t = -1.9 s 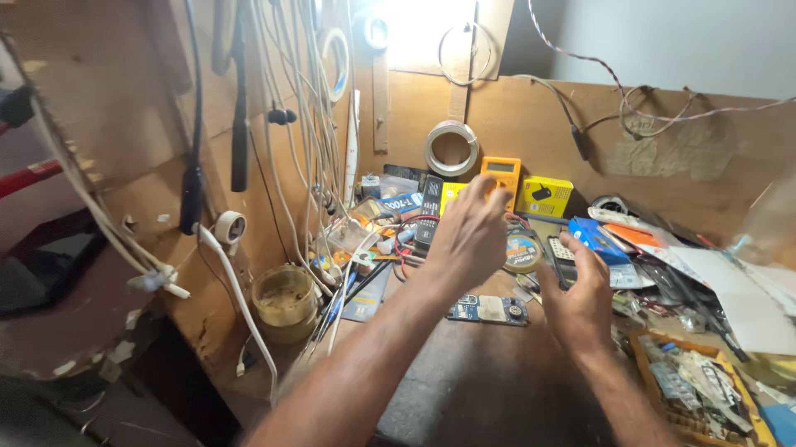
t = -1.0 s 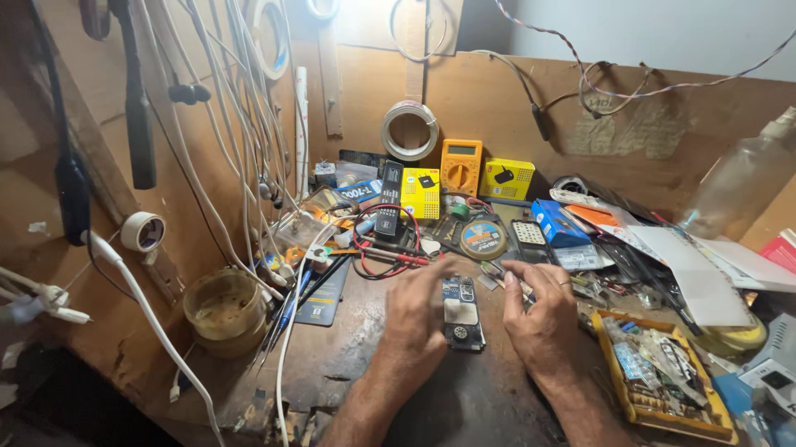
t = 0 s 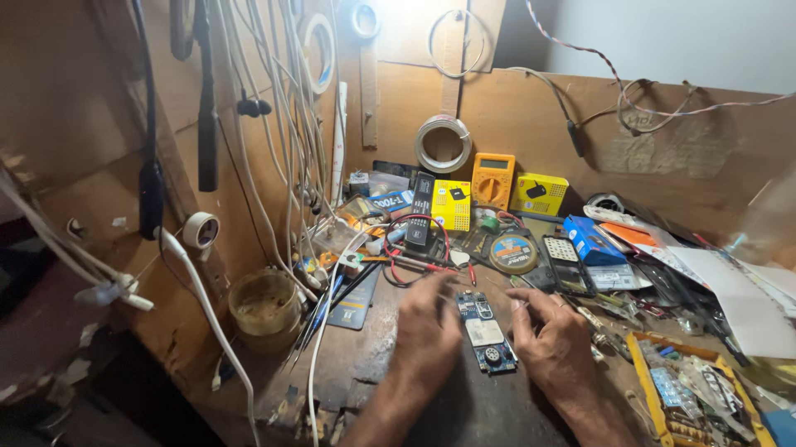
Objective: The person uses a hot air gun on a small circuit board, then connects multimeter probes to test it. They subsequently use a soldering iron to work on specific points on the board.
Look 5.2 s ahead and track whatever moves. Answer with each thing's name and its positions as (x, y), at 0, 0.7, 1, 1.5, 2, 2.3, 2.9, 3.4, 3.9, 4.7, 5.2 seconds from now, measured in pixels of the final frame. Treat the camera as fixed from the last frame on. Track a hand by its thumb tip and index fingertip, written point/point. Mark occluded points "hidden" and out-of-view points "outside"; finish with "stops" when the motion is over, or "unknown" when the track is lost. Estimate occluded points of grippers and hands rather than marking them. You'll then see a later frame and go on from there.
red multimeter probe: (420, 264) (448, 248) (460, 241) (481, 260) (489, 266) (483, 261) (473, 252) (483, 252) (489, 253) (484, 253) (469, 256)
black multimeter probe: (423, 257) (444, 252) (454, 249) (471, 245) (480, 251) (483, 252) (487, 254) (495, 252) (500, 254) (496, 250) (490, 263)
left hand: (447, 298)/(452, 275) (443, 270)/(440, 264) (449, 289)/(471, 239) (460, 295)/(487, 251) (494, 309)/(480, 238) (502, 318)/(493, 249) (481, 196)/(487, 194) (494, 204)/(493, 199) (497, 192)/(492, 185) (471, 176)/(470, 175) (486, 261)/(486, 270)
right hand: (517, 304)/(511, 292) (519, 304)/(516, 289) (520, 296)/(517, 281) (491, 273)/(482, 261) (501, 263)/(483, 258) (497, 272)/(486, 259) (500, 273)/(496, 254) (502, 265)/(499, 248) (502, 268)/(500, 249) (503, 269)/(500, 250) (496, 278)/(488, 261)

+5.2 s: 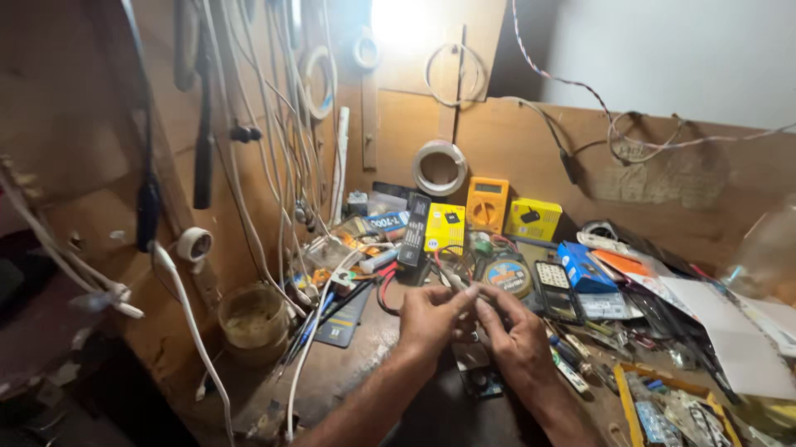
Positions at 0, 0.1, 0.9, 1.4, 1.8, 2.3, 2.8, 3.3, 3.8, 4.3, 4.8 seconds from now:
red multimeter probe: (455, 283) (444, 283) (410, 288) (419, 287) (417, 286) (403, 287) (403, 298) stops
black multimeter probe: (474, 291) (468, 289) (491, 287) (489, 293) (491, 295) (492, 288) (497, 309) (494, 312) (495, 312) (504, 314) (504, 313)
left hand: (472, 288)/(472, 298) (460, 289)/(459, 302) (423, 300)/(421, 303) (427, 306)/(423, 302) (424, 305)/(419, 306) (415, 301)/(415, 303) (418, 303)/(408, 296) stops
right hand: (479, 306)/(473, 289) (485, 306)/(476, 301) (487, 309)/(489, 308) (493, 312)/(495, 314) (488, 314)/(494, 320) (489, 311)/(493, 311) (473, 319)/(473, 311) (471, 321)/(470, 317) (469, 321)/(468, 316) (483, 316)/(486, 315) (482, 316)/(485, 314)

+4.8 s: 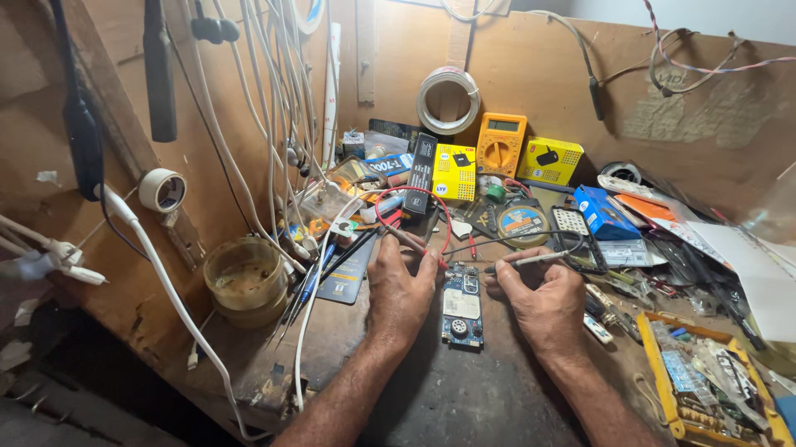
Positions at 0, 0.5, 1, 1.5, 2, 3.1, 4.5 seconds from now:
red multimeter probe: (414, 245) (415, 245) (415, 244) (414, 245) (414, 242) (415, 241) (419, 224)
black multimeter probe: (526, 261) (526, 262) (524, 260) (523, 261) (523, 258) (521, 258) (444, 253)
left hand: (432, 252)/(420, 246) (433, 252)/(422, 248) (435, 252)/(420, 246) (433, 252)/(420, 245) (432, 249)/(419, 243) (433, 250)/(421, 244) (440, 241)/(435, 238)
right hand: (502, 264)/(504, 263) (501, 266)/(504, 263) (497, 266)/(500, 263) (497, 266)/(498, 263) (496, 263)/(499, 266) (495, 265)/(496, 263) (493, 258)/(493, 239)

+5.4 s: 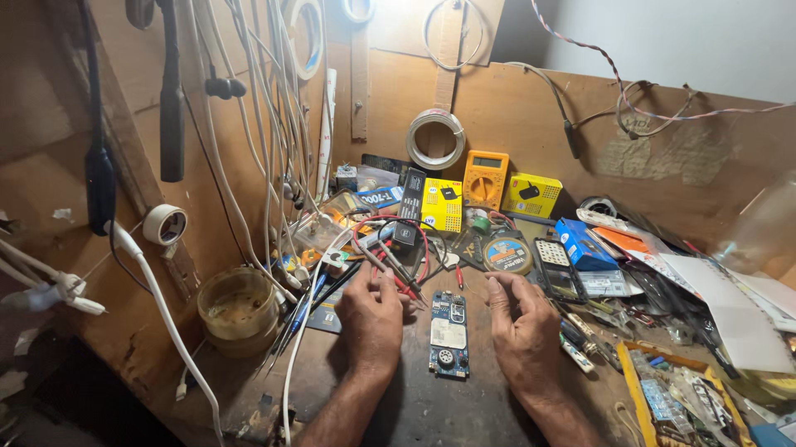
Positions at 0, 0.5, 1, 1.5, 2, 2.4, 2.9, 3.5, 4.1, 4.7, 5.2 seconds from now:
small blue phone circuit board: (448, 335) (448, 335) (459, 320) (451, 321) (456, 327) (453, 326) (450, 328) (449, 329) (460, 329) stops
thin metal hand tool: hidden hidden hidden hidden hidden hidden hidden hidden hidden (538, 309) (525, 321)
left hand: (388, 273)/(395, 277) (419, 284)/(403, 297) (469, 341)/(425, 309) (453, 317)/(435, 308) (449, 326)/(445, 316) (406, 297)/(416, 301) (410, 323)/(409, 315) (415, 326)/(420, 307) (434, 347)/(423, 315) (435, 351)/(420, 318) (425, 351)/(418, 323)
right hand: (492, 282)/(491, 276) (492, 282)/(496, 278) (498, 280)/(501, 277) (503, 284)/(505, 280) (456, 357)/(469, 305) (465, 348)/(466, 300) (479, 347)/(456, 311) (474, 343)/(456, 311) (494, 334)/(473, 301) (546, 320)/(559, 315) (523, 337)/(528, 329)

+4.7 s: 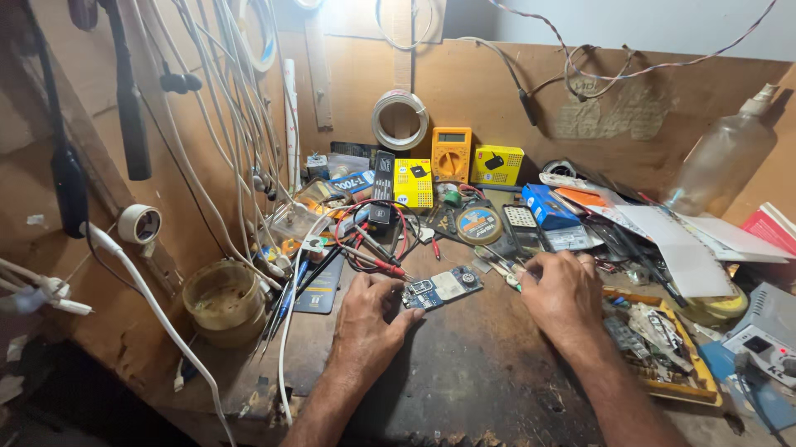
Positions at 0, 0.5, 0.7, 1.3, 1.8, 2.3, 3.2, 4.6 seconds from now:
thin metal hand tool: (512, 264) (500, 275) (452, 308) (437, 317) (437, 323) stops
right hand: (520, 273)/(532, 268) (498, 288)/(503, 282) (454, 316)/(456, 301) (444, 330)/(443, 314) (444, 334)/(442, 317) (443, 335)/(443, 318) (444, 321)/(446, 317) (434, 338)/(432, 318)

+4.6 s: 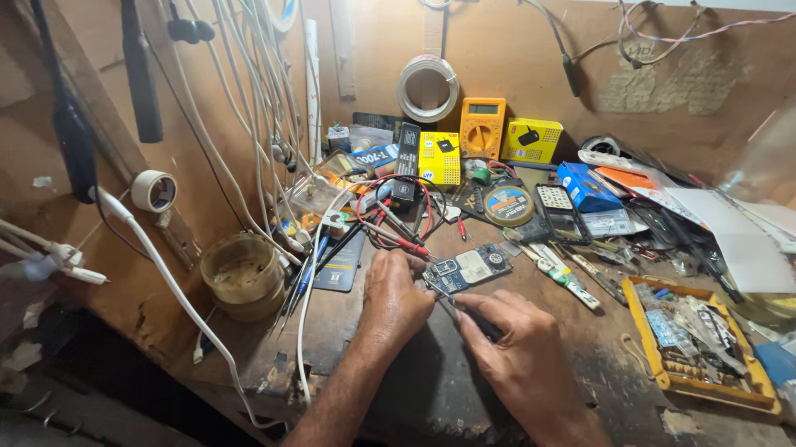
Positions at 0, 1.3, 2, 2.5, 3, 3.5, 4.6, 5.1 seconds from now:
thin metal hand tool: (463, 308) (462, 300) (459, 304) (595, 250) hidden hidden hidden hidden
purple-handled soldering iron: hidden hidden hidden hidden outside outside (565, 259) (537, 257)
left hand: (431, 286)/(416, 266) (431, 289)/(415, 266) (427, 283)/(414, 268) (435, 284)/(416, 265) (649, 307)/(639, 214) outside (565, 266)/(564, 277) (531, 255)/(532, 269)
right hand: (459, 321)/(459, 300) (467, 305)/(470, 299) (465, 306)/(476, 310) (597, 254)/(611, 250) (689, 267)/(725, 241) outside (598, 306)/(614, 291) (564, 288)/(559, 262)

